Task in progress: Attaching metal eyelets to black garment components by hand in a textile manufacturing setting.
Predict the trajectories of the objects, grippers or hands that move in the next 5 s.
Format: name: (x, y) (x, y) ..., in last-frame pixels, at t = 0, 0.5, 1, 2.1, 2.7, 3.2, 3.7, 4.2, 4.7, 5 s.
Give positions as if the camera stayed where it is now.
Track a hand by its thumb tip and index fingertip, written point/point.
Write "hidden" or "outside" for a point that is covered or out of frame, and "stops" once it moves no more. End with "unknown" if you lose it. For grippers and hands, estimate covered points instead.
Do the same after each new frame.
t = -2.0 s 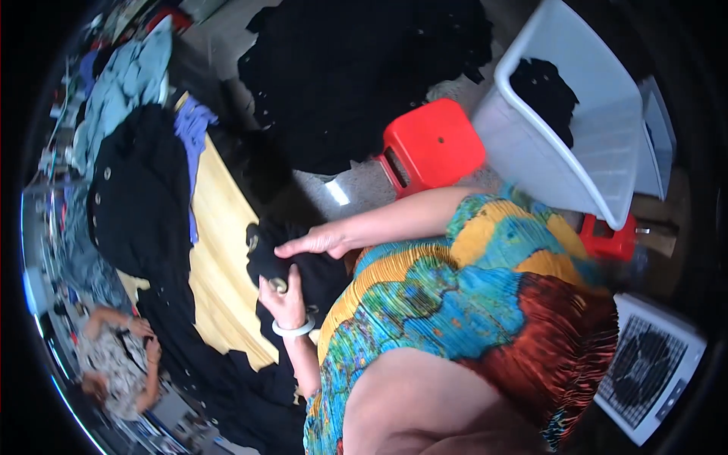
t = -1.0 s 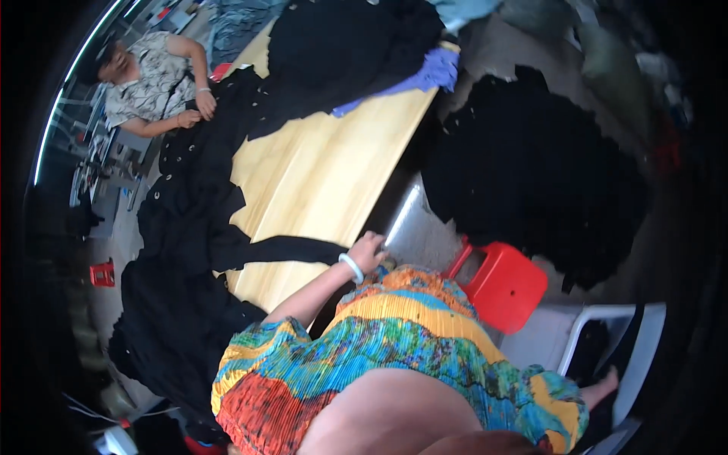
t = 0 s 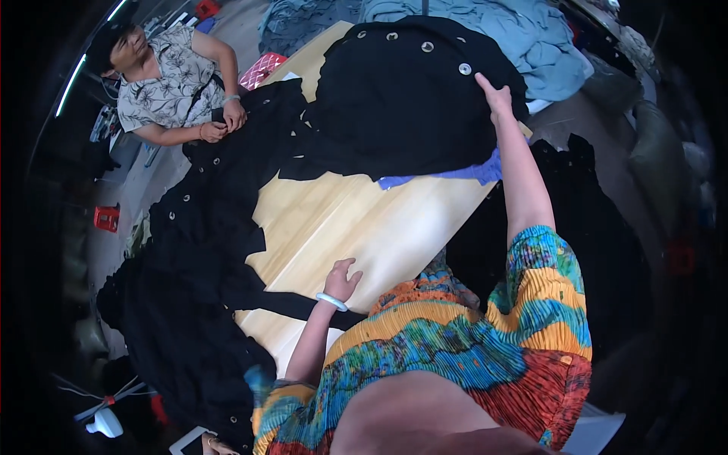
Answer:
black garment with metal buttons: (409, 102) (409, 93) (415, 94) (337, 134) (318, 225) (317, 225) (324, 247) (323, 264) (324, 271) (317, 269)
left hand: (360, 272)/(353, 259) (375, 229)/(367, 216) (370, 207)/(362, 197) (267, 89)/(313, 72) (281, 287)/(282, 291) (302, 276)/(274, 270) (278, 250)/(268, 231) (295, 304)/(279, 287) (296, 309)/(285, 295) (303, 328)/(300, 311)
right hand: (478, 77)/(503, 86) (455, 70)/(486, 63) (461, 51)/(461, 53) (314, 218)/(297, 214) (342, 296)/(339, 289) (368, 209)/(367, 201) (346, 334)/(349, 326) (342, 235)/(320, 235) (312, 250)/(329, 240) (301, 261)/(301, 260)

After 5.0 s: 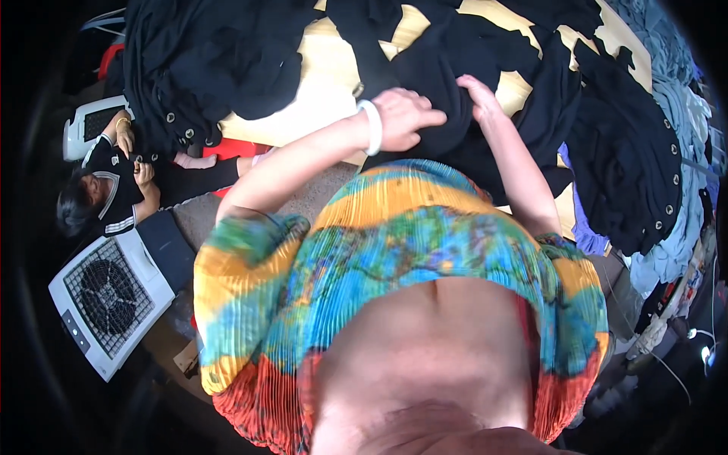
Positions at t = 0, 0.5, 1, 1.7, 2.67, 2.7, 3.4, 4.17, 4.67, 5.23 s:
black garment with metal buttons: (461, 102) (493, 131) (472, 131) (489, 119) (482, 129) (481, 130) (481, 134) (484, 136) (474, 133) (462, 141)
left hand: (414, 129)/(436, 117) (420, 108)/(425, 76) (404, 69)/(396, 81) (406, 135)/(407, 109) (415, 86)/(409, 93) (415, 88)/(410, 95) (449, 121)/(441, 114) (436, 110)/(427, 110) (416, 99)/(408, 106) (399, 98)/(390, 104)
right hand: (457, 78)/(455, 76) (574, 158)/(580, 149) (485, 122)/(483, 116) (444, 161)/(443, 137) (424, 147)/(424, 140) (424, 147)/(425, 141) (409, 163)/(406, 156) (462, 155)/(464, 145) (592, 254)/(591, 255) (593, 238)/(594, 244)

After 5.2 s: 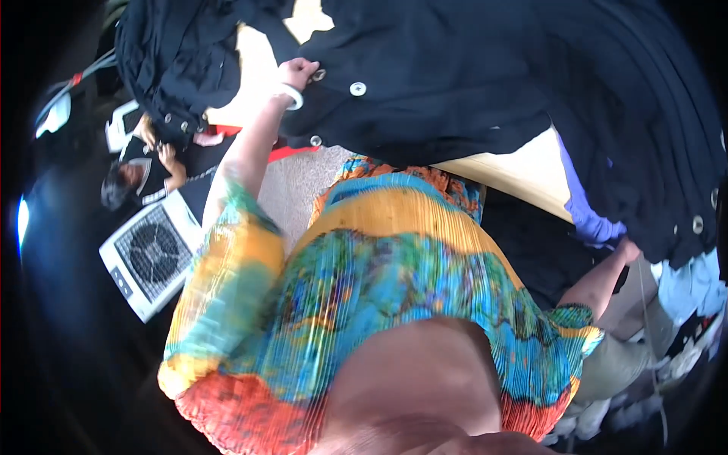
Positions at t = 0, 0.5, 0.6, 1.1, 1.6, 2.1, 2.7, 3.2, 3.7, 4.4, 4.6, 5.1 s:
black garment with metal buttons: (415, 91) (423, 85) (429, 85) (431, 77) (429, 84) (412, 87) stops
small thread snips: hidden hidden (547, 212) (332, 78) (331, 78) (514, 190) (583, 240) (533, 176) (570, 209) hidden hidden hidden
left hand: (317, 63)/(313, 71) (321, 62)/(319, 70) (329, 60)/(326, 67) (334, 56)/(333, 61) (329, 58)/(325, 61) (269, 76)/(272, 81) (273, 75)/(273, 76) (276, 71)/(275, 71) (256, 90)/(257, 90) (246, 102)/(246, 102) (264, 103)/(262, 103) (293, 134)/(294, 121)
right hand: (625, 224)/(628, 232) (571, 245)/(572, 242) (538, 217)/(544, 210) (337, 84)/(341, 68) (334, 87)/(340, 80) (507, 195)/(510, 195) (591, 243)/(592, 239) (539, 178)/(535, 178) (578, 214)/(575, 210) (619, 228)/(620, 234) (630, 229)/(631, 233) (567, 203)/(573, 200)

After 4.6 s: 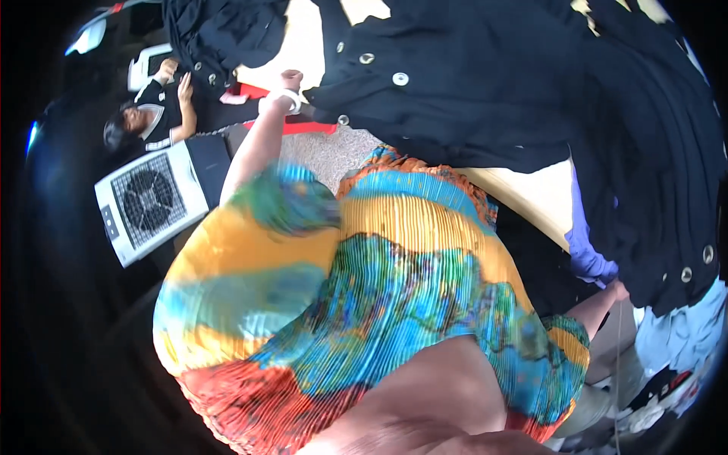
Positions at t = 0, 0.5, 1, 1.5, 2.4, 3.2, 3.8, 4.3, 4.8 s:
black garment with metal buttons: (449, 91) (448, 92) (437, 86) (459, 96) (439, 98) (445, 93) (448, 71) (421, 67) (431, 80)
left hand: (301, 73)/(299, 73) (324, 109)/(327, 97) (320, 102)/(323, 101) (370, 40)/(371, 55) (344, 55)/(343, 57) (353, 76)/(352, 67) (341, 61)/(339, 51) (316, 48)/(318, 41) (300, 36)/(299, 29)
right hand: (620, 273)/(620, 278) (568, 233)/(573, 231) (318, 107)/(320, 90) (339, 96)/(339, 92) (347, 62)/(363, 54) (356, 67)/(361, 66) (347, 50)/(347, 49) (321, 36)/(325, 36) (399, 82)/(424, 63)

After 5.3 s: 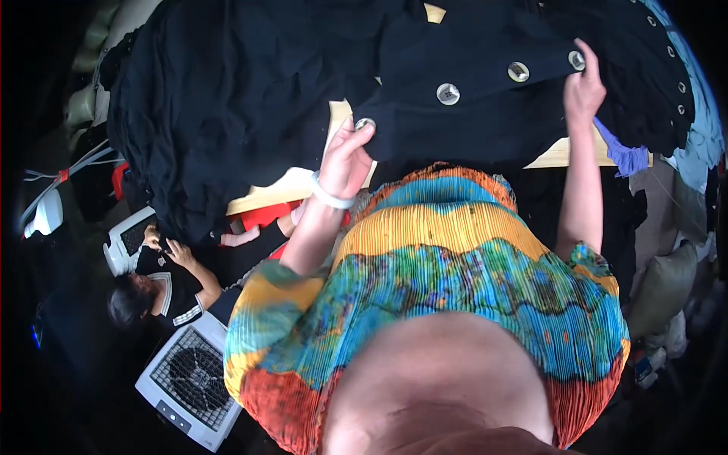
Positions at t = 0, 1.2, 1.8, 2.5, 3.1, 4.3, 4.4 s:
black garment with metal buttons: (472, 102) (481, 91) (484, 85) (472, 91) (468, 101) (484, 92) (486, 92)
left hand: (374, 124)/(375, 109) (428, 120)/(416, 119) (425, 112)/(422, 113) (414, 127)/(410, 123) (405, 129)/(408, 120) (453, 116)/(443, 109) (453, 114)/(443, 107)
right hand: (576, 70)/(578, 44) (433, 127)/(430, 123) (427, 121)/(426, 110) (428, 124)/(428, 122) (443, 128)/(443, 118) (460, 113)/(465, 108) (460, 112)/(466, 109)

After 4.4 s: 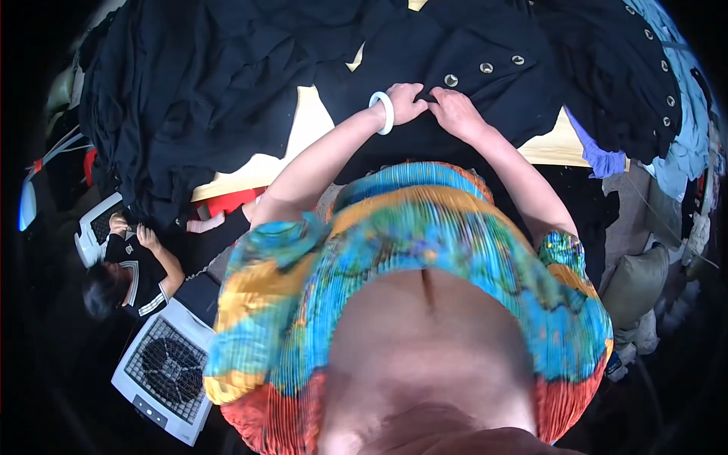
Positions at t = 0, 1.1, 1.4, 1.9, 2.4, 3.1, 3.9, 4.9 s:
left hand: (424, 105)/(415, 97) (412, 124)/(407, 106) (445, 102)/(423, 82) (440, 95)/(422, 92) (434, 90)/(417, 85) (439, 92)/(431, 89) (448, 101)/(442, 86) (464, 103)/(450, 89)
right hand: (432, 104)/(438, 100) (470, 117)/(467, 112) (467, 113)/(459, 107) (463, 110)/(457, 104) (461, 106)/(457, 100) (458, 102)/(458, 91) (467, 101)/(464, 97) (492, 113)/(486, 109)

